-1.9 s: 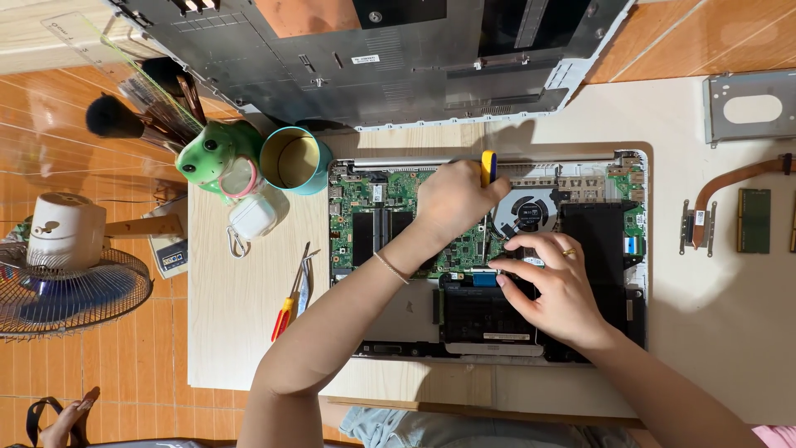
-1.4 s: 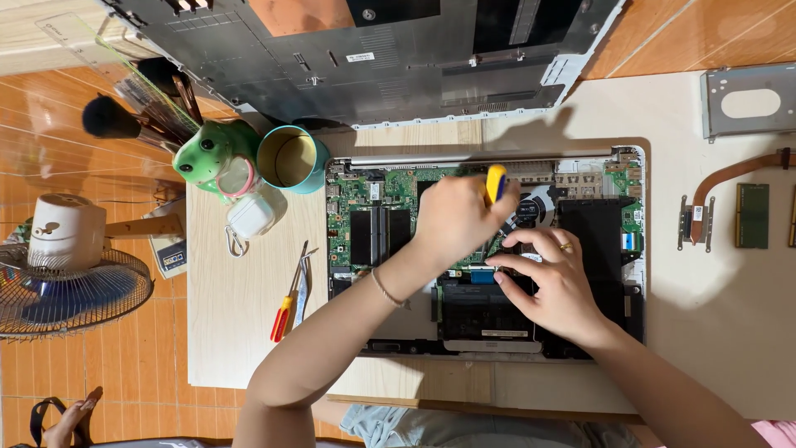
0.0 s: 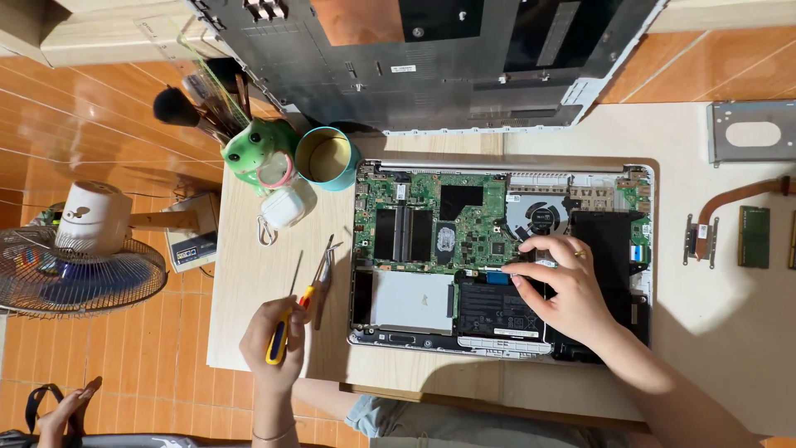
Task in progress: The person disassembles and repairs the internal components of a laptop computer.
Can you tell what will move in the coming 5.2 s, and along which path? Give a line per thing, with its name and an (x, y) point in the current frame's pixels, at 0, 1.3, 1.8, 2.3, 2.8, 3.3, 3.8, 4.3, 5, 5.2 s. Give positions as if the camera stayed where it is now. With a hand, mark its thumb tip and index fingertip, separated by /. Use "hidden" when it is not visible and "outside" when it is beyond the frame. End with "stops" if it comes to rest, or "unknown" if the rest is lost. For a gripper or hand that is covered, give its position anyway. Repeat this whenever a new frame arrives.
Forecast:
yellow and blue screwdriver: (284, 321) (300, 287) stops
metal tweezers: (323, 286) (323, 286) (323, 286) (330, 269) (489, 374) (500, 325) (440, 248) (456, 229) (463, 232) (462, 236)
left hand: (290, 309)/(286, 300) (304, 312)/(299, 295) (328, 303)/(314, 293) (335, 285)/(322, 288) (484, 381)/(478, 377) (482, 334)/(494, 322) (448, 248)/(455, 251) (465, 231)/(458, 240) (473, 231)/(472, 235) (472, 238)/(474, 241)
right hand: (516, 283)/(507, 273) (516, 285)/(510, 273) (517, 283)/(511, 272) (518, 284)/(512, 272) (504, 371)/(509, 355) (517, 326)/(516, 320) (543, 268)/(539, 263) (538, 270)/(535, 264) stops

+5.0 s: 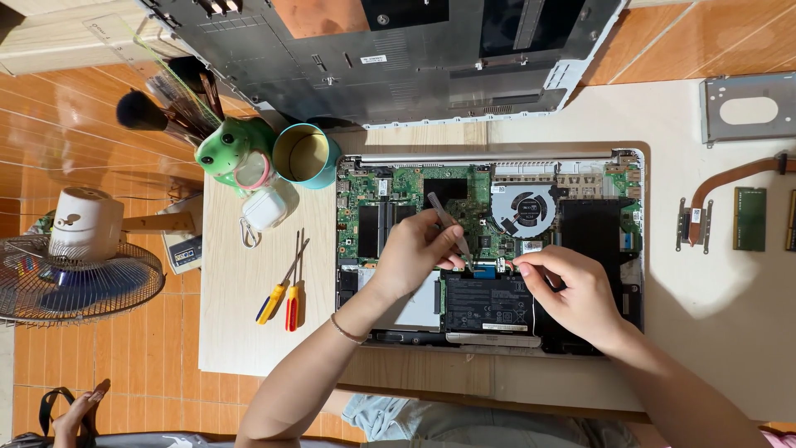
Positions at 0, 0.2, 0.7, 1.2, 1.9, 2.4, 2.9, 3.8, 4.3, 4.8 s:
metal tweezers: (449, 229) (448, 233) (445, 243) (449, 232) (446, 246) (436, 270) (426, 283) (444, 281) (419, 285) (364, 300)
left hand: (458, 229)/(458, 233) (457, 236)/(459, 238) (456, 252)/(453, 249) (456, 232)/(455, 238) (453, 252)/(452, 248) (448, 279)/(441, 273) (429, 288)/(425, 280) (459, 287)/(452, 277) (425, 287)/(423, 281) (361, 301)/(365, 294)
right hand: (523, 269)/(518, 262) (520, 268)/(516, 262) (516, 269)/(514, 262) (514, 269)/(513, 264) (495, 276)/(500, 266) (497, 291)/(498, 282) (495, 302)/(493, 283) (520, 280)/(513, 267) (551, 261)/(551, 247) (560, 257)/(547, 243)

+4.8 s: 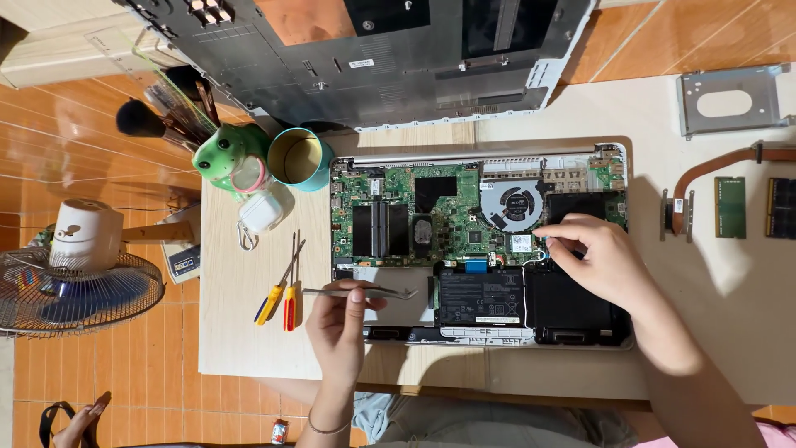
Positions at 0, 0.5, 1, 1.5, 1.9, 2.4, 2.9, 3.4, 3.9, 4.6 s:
metal tweezers: (361, 292) (393, 292) (419, 292) (424, 272) (306, 267) (324, 266) stops
left hand: (358, 292)/(362, 286) (393, 293)/(395, 289) (422, 297)/(418, 298) (442, 272)/(436, 266) (298, 299)/(300, 289) (302, 302)/(300, 280) (310, 277)/(302, 248) (392, 278)/(390, 253) (387, 282)/(386, 260) (487, 197)/(486, 182)
right hand: (550, 244)/(537, 231) (550, 241)/(534, 231) (549, 244)/(533, 234) (550, 240)/(538, 232) (549, 237)/(537, 228) (548, 237)/(538, 230) (564, 235)/(551, 225) (569, 208)/(566, 189) (554, 183)/(562, 180) (569, 188)/(562, 182)

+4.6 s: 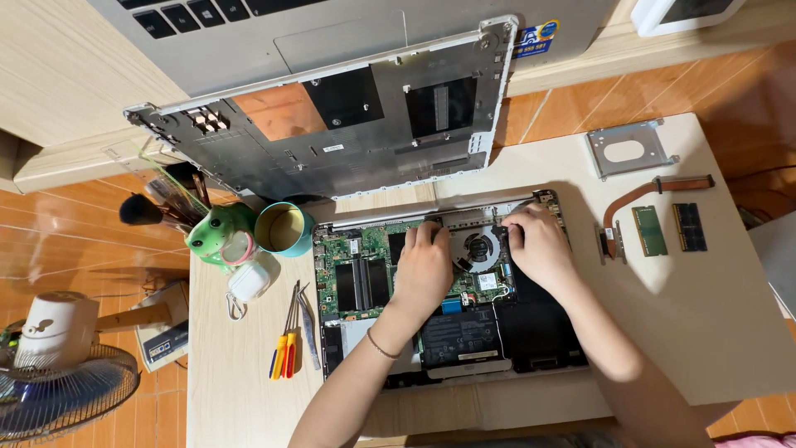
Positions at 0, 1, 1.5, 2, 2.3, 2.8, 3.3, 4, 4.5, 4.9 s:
left hand: (446, 247)/(443, 234) (439, 249)/(440, 235) (431, 240)/(434, 231) (428, 257)/(431, 248) (441, 261)/(437, 256) (443, 248)/(431, 249) (438, 246)/(436, 243) (441, 234)/(432, 249) (425, 266)/(426, 258) (421, 268)/(427, 258)
right hand: (514, 230)/(508, 226) (522, 210)/(508, 209) (488, 220)/(489, 207) (487, 214)/(483, 217) (486, 216)/(482, 218) (488, 216)/(482, 218) (489, 221)/(480, 220) (475, 228)/(471, 222) (466, 228)/(465, 216) (462, 223)/(465, 215)

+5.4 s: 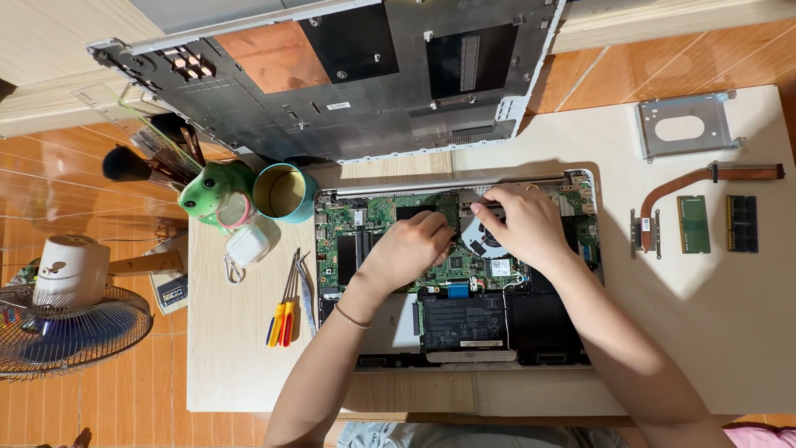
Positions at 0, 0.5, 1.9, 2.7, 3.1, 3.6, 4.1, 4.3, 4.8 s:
left hand: (443, 246)/(444, 237) (447, 242)/(445, 234) (448, 246)/(447, 239) (253, 255)/(249, 246) (180, 156)/(147, 149) (170, 147)/(161, 142) (195, 159)/(182, 172) (185, 155)/(184, 159) (235, 131)/(228, 142)
right hand: (473, 209)/(488, 201) (481, 207)/(487, 202) (507, 201)/(508, 187) (616, 244)/(608, 228) (634, 288)/(624, 278) (638, 287)/(630, 277) (643, 286)/(635, 280) (642, 286)/(634, 278) (640, 280)/(633, 274)

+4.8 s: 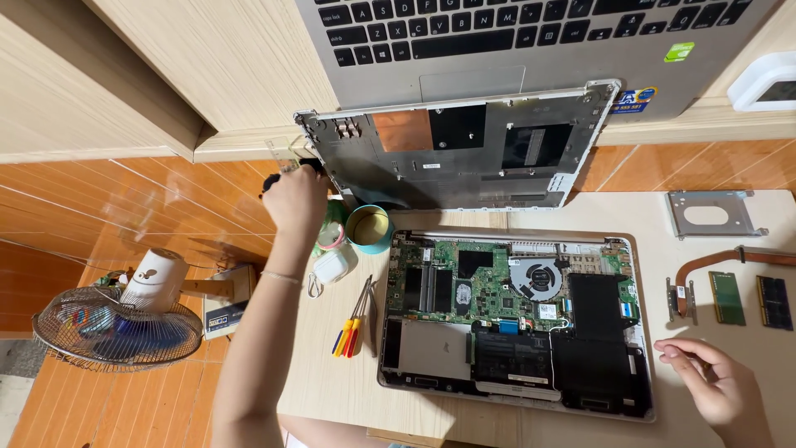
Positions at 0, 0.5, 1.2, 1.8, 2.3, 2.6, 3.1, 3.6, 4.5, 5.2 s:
thin copper-handled brush: hidden (308, 171) (502, 355) (487, 292) (487, 295) (490, 291) (510, 306) (515, 313) (518, 309) (518, 318)
left hand: (322, 177)/(314, 184) (311, 148)/(294, 157) (506, 371)/(519, 350) (498, 286)/(494, 277) (498, 285)/(494, 278) (499, 283)/(498, 275) (527, 295)/(531, 279) (543, 301)/(542, 290) (533, 288)/(530, 284) (537, 303)/(538, 299)
right hand: (671, 352)/(664, 346) (666, 349)/(659, 338) (517, 402)/(506, 418) (577, 271)/(576, 260) (575, 262)/(574, 260) (565, 257)/(562, 250) (560, 260)/(554, 243) stops

